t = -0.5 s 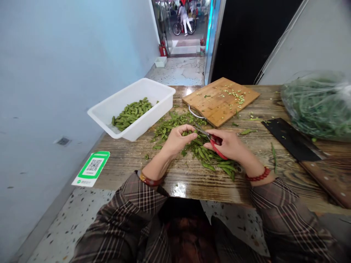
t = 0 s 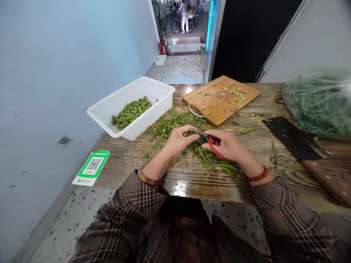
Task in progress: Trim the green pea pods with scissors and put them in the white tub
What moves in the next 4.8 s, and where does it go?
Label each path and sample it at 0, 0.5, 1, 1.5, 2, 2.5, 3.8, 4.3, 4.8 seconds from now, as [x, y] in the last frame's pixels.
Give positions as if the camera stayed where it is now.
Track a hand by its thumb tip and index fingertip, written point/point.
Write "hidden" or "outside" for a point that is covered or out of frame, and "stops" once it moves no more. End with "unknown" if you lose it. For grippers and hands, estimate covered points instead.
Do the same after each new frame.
red-handled scissors: [209, 139] [211, 136] [209, 137] [219, 128] [218, 128] [216, 132] [207, 138] stops
handful of green pea pods: [189, 134] [184, 137] [186, 139] [185, 136] [198, 141] [180, 130] [187, 137] [188, 138] [188, 131]
left hand: [202, 137]/[200, 134] [195, 128]/[191, 128] [197, 130]/[192, 130] [192, 126]/[188, 130] [205, 142]/[206, 143] [191, 129]/[188, 129] [193, 124]/[191, 130] [193, 125]/[191, 132] [197, 129]/[192, 136]
right hand: [202, 147]/[202, 139] [204, 143]/[204, 134] [202, 144]/[203, 134] [210, 135]/[211, 126] [211, 133]/[212, 125] [209, 139]/[209, 129] [200, 144]/[202, 136] [200, 143]/[202, 135] [203, 144]/[203, 135]

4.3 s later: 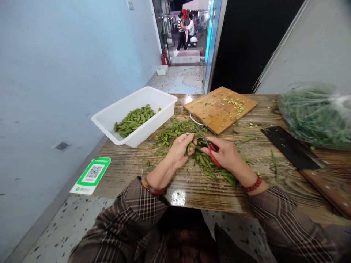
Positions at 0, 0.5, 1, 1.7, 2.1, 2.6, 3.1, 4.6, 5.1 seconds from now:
red-handled scissors: [209, 145] [210, 144] [209, 146] [232, 128] [240, 126] [248, 125] [236, 126] [211, 147] [211, 146]
handful of green pea pods: [190, 146] [191, 139] [196, 146] [138, 101] hidden hidden hidden hidden hidden
handful of green pea pods: hidden hidden hidden hidden hidden hidden [203, 137] [194, 142] [195, 143]
left hand: [196, 133]/[193, 140] [199, 137]/[195, 144] [204, 145]/[203, 151] [150, 102]/[147, 103] [157, 113]/[158, 112] [222, 142]/[223, 140] [211, 141]/[211, 138] [206, 145]/[204, 144] [207, 144]/[205, 145]
right hand: [202, 151]/[203, 143] [204, 152]/[204, 143] [204, 155]/[205, 150] [224, 131]/[223, 125] [233, 126]/[231, 121] [240, 121]/[238, 119] [229, 128]/[227, 122] [205, 155]/[203, 144] [205, 155]/[204, 142]

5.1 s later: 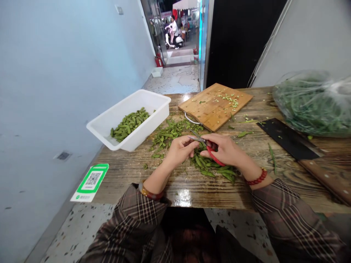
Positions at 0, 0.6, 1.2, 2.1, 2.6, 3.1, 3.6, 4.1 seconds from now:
red-handled scissors: [206, 144] [211, 140] [208, 143] [203, 145] [202, 149] [219, 133] [211, 141] [207, 144]
handful of green pea pods: [190, 143] [181, 137] [184, 137] [187, 138] [187, 140] [193, 141] [188, 138] [187, 140]
left hand: [201, 143]/[201, 144] [192, 136]/[189, 136] [191, 135]/[187, 134] [189, 135]/[187, 134] [189, 137]/[189, 135] [196, 144]/[200, 140] [195, 134]/[193, 136] [199, 141]/[197, 139]
right hand: [201, 154]/[200, 141] [203, 145]/[203, 137] [201, 150]/[202, 143] [197, 152]/[199, 146] [196, 157]/[197, 153] [211, 136]/[210, 129] [205, 146]/[204, 137] [201, 152]/[200, 143]

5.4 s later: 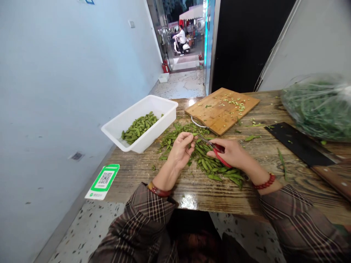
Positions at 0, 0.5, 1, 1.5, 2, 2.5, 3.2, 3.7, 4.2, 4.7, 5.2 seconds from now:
red-handled scissors: [213, 148] [214, 147] [220, 139] [220, 141] [215, 146] [215, 146] [214, 148] [214, 145] [215, 147] [222, 139] [223, 136]
handful of green pea pods: [190, 143] [198, 147] [190, 144] [193, 145] [191, 142] [192, 143] [193, 145] [191, 139] [198, 143] [193, 146] [201, 160]
left hand: [195, 136]/[190, 137] [204, 141]/[199, 141] [196, 136]/[194, 139] [200, 146]/[201, 147] [202, 143]/[200, 143] [203, 145]/[202, 146] [205, 147]/[202, 148] [195, 138]/[190, 136] [203, 143]/[198, 142] [202, 143]/[193, 142] [204, 166]/[210, 165]
right hand: [208, 153]/[208, 147] [207, 152]/[206, 144] [213, 144]/[214, 137] [212, 145]/[212, 137] [210, 154]/[208, 145] [210, 155]/[208, 146] [210, 156]/[209, 149] [209, 152]/[209, 144] [208, 151]/[208, 144] [215, 142]/[216, 136] [216, 141]/[216, 134]

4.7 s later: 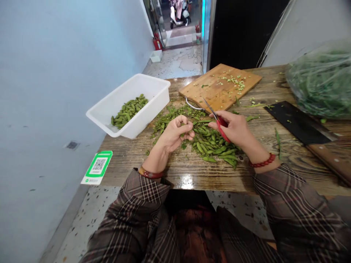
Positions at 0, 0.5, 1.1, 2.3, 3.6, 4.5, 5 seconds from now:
red-handled scissors: [217, 121] [218, 118] [219, 124] [219, 150] [242, 152] [222, 154] [220, 153]
handful of green pea pods: [185, 129] [195, 144] [183, 126] [185, 135] [197, 135] [200, 141] [199, 142]
left hand: [194, 126]/[186, 125] [198, 150]/[204, 148] [193, 124]/[194, 121] [195, 130]/[194, 129] [210, 138]/[206, 136] [213, 149]/[214, 146] [213, 151]/[211, 151]
right hand: [209, 125]/[211, 118] [210, 123]/[211, 116] [211, 131]/[212, 121] [208, 152]/[213, 140] [231, 153]/[237, 141] [211, 161]/[217, 147] [212, 161]/[215, 147]

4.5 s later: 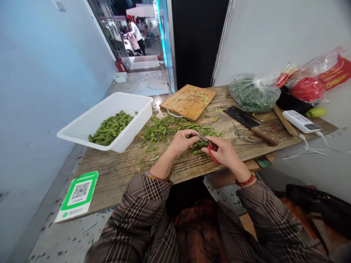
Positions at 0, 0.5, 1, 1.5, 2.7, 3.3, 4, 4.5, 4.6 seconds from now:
red-handled scissors: [208, 143] [206, 143] [210, 143] [204, 142] [217, 140] [214, 144] [206, 142] [210, 143] [211, 143]
handful of green pea pods: [191, 136] [190, 137] [184, 137] [187, 138] [196, 144] [183, 134] [189, 136] [182, 133] [182, 134]
left hand: [202, 138]/[201, 138] [203, 140]/[201, 141] [192, 129]/[188, 130] [195, 131]/[190, 131] [200, 147]/[203, 144] [194, 131]/[190, 132] [198, 137]/[198, 138] [193, 131]/[190, 132] [189, 128]/[186, 129]
right hand: [202, 150]/[203, 139] [202, 150]/[202, 141] [204, 147]/[206, 137] [199, 146]/[201, 137] [211, 144]/[212, 136] [208, 147]/[209, 139] [203, 148]/[203, 140] [204, 147]/[205, 140] [205, 145]/[206, 138]

